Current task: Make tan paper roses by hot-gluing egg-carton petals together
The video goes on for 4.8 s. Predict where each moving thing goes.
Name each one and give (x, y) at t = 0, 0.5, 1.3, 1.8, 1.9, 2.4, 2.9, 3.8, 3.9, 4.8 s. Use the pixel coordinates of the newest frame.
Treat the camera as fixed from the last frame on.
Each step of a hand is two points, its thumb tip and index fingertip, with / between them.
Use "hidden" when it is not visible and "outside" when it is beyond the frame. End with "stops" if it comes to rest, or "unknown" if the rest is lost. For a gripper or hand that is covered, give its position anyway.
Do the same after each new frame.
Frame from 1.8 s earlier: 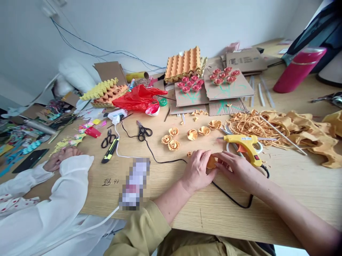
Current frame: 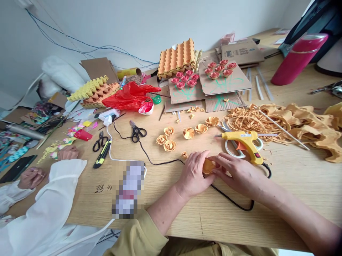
right hand: (213, 168)/(213, 169) (213, 171)/(210, 166) (212, 169)/(206, 159) (211, 168)/(206, 158) (212, 168)/(206, 159) (211, 169)/(206, 161) (212, 169)/(205, 161) (213, 166)/(209, 159) (214, 164)/(211, 161) (212, 166)/(211, 165)

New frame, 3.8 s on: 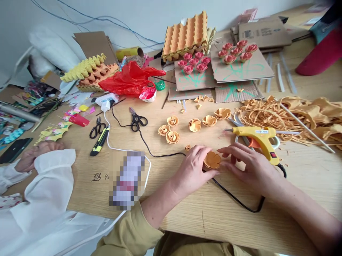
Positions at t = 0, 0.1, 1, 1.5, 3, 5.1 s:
yellow hot glue gun: (260, 137) (260, 137) (260, 137) (260, 138) (269, 123) hidden
small tan rose bud: (188, 148) (188, 148) (188, 148) hidden (208, 142) (199, 137)
left hand: (220, 173)/(216, 151) (220, 173)/(216, 151) (221, 174)/(217, 154) (216, 159)/(214, 143) (211, 147)/(208, 140) (201, 140)/(198, 134)
right hand: (221, 163)/(217, 156) (223, 162)/(219, 159) (220, 164)/(218, 162) (261, 146)/(273, 149) (276, 140)/(263, 144) unknown

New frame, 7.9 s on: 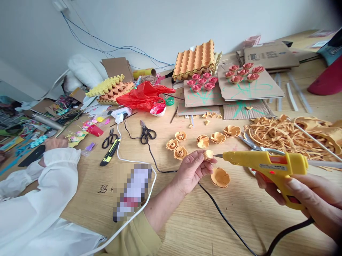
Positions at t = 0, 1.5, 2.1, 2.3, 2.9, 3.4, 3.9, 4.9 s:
yellow hot glue gun: (271, 167) (271, 169) (271, 170) (269, 171) (269, 171) (273, 170) (271, 168) (272, 156)
left hand: (205, 154)/(210, 155) (209, 158)/(208, 149) (209, 158)/(207, 150) (208, 158)/(206, 150) (208, 157)/(206, 151) (209, 158)/(208, 151) (208, 158)/(208, 150) (201, 153)/(203, 148)
right hand: (280, 176)/(265, 187) (277, 187)/(267, 193) (277, 183)/(264, 191) (277, 184)/(262, 191) (277, 185)/(263, 190) (279, 183)/(265, 189) (277, 186)/(265, 189) unknown

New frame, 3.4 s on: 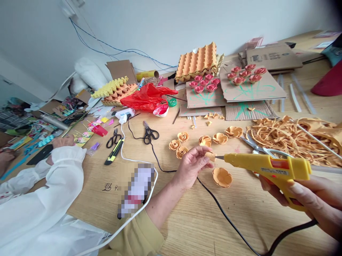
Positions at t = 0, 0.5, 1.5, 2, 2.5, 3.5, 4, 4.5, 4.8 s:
yellow hot glue gun: (275, 170) (273, 168) (274, 156) (274, 151) (270, 153) (268, 155) stops
small tan rose bud: (210, 156) (210, 157) (206, 152) (202, 147) (191, 142) (229, 172) (230, 173) (223, 177) (222, 177)
left hand: (211, 157)/(210, 151) (210, 158)/(210, 150) (203, 153)/(205, 148) (199, 149)/(200, 143) (189, 144)/(189, 137) (234, 182)/(228, 166) (229, 190)/(222, 168) (231, 191)/(226, 172) (230, 190)/(225, 171)

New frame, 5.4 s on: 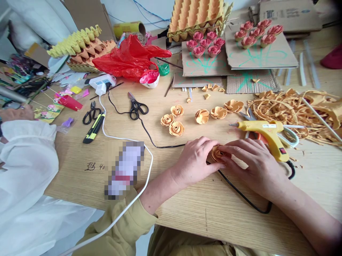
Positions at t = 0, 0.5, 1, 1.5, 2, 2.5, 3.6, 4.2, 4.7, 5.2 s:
tan outer petal cup: (216, 154) (217, 154) (221, 154) (217, 154) (218, 154) (218, 154) (219, 154) (218, 144) (165, 91) (166, 100)
small tan rose bud: (218, 153) (218, 153) (221, 152) (218, 153) (220, 153) (220, 153) (221, 153) (219, 143) (165, 90) (166, 99)
left hand: (225, 166)/(221, 147) (224, 165)/(221, 147) (225, 167)/(223, 144) (225, 166)/(223, 147) (225, 166)/(223, 147) (226, 167)/(222, 147) (227, 167)/(223, 144) (223, 156)/(219, 134) (170, 97)/(164, 86) (172, 106)/(167, 101)
right hand: (223, 158)/(218, 153) (223, 159)/(217, 154) (233, 154)/(223, 146) (223, 159)/(217, 154) (225, 157)/(220, 149) (223, 158)/(218, 151) (225, 158)/(220, 149) (244, 149)/(237, 139) (249, 151)/(240, 143) (242, 153)/(234, 146)

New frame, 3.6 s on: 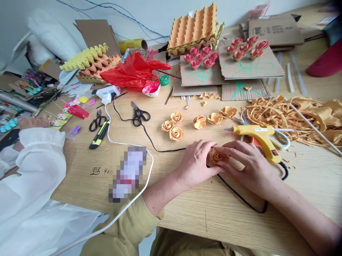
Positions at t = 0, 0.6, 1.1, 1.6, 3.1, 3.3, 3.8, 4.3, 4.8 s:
tan outer petal cup: (216, 156) (214, 147) (165, 100) (167, 108) stops
small tan rose bud: (217, 156) (214, 146) (165, 99) (167, 107) stops
tan paper rose: (168, 126) (168, 126) (168, 126) (168, 126) (166, 125) (162, 122) stops
left hand: (224, 169)/(219, 148) (220, 158)/(215, 138) (170, 105)/(164, 96) (172, 113)/(168, 108) (166, 131)/(167, 117) (163, 128)/(162, 115) (182, 141)/(177, 126) (180, 136)/(176, 122) (195, 127)/(204, 117)
right hand: (222, 160)/(216, 152) (238, 151)/(232, 142) (241, 153)/(234, 146) (236, 155)/(229, 149) (234, 155)/(227, 151) (236, 156)/(228, 152) (238, 155)/(228, 151) (239, 154)/(230, 150) (242, 151)/(232, 146)

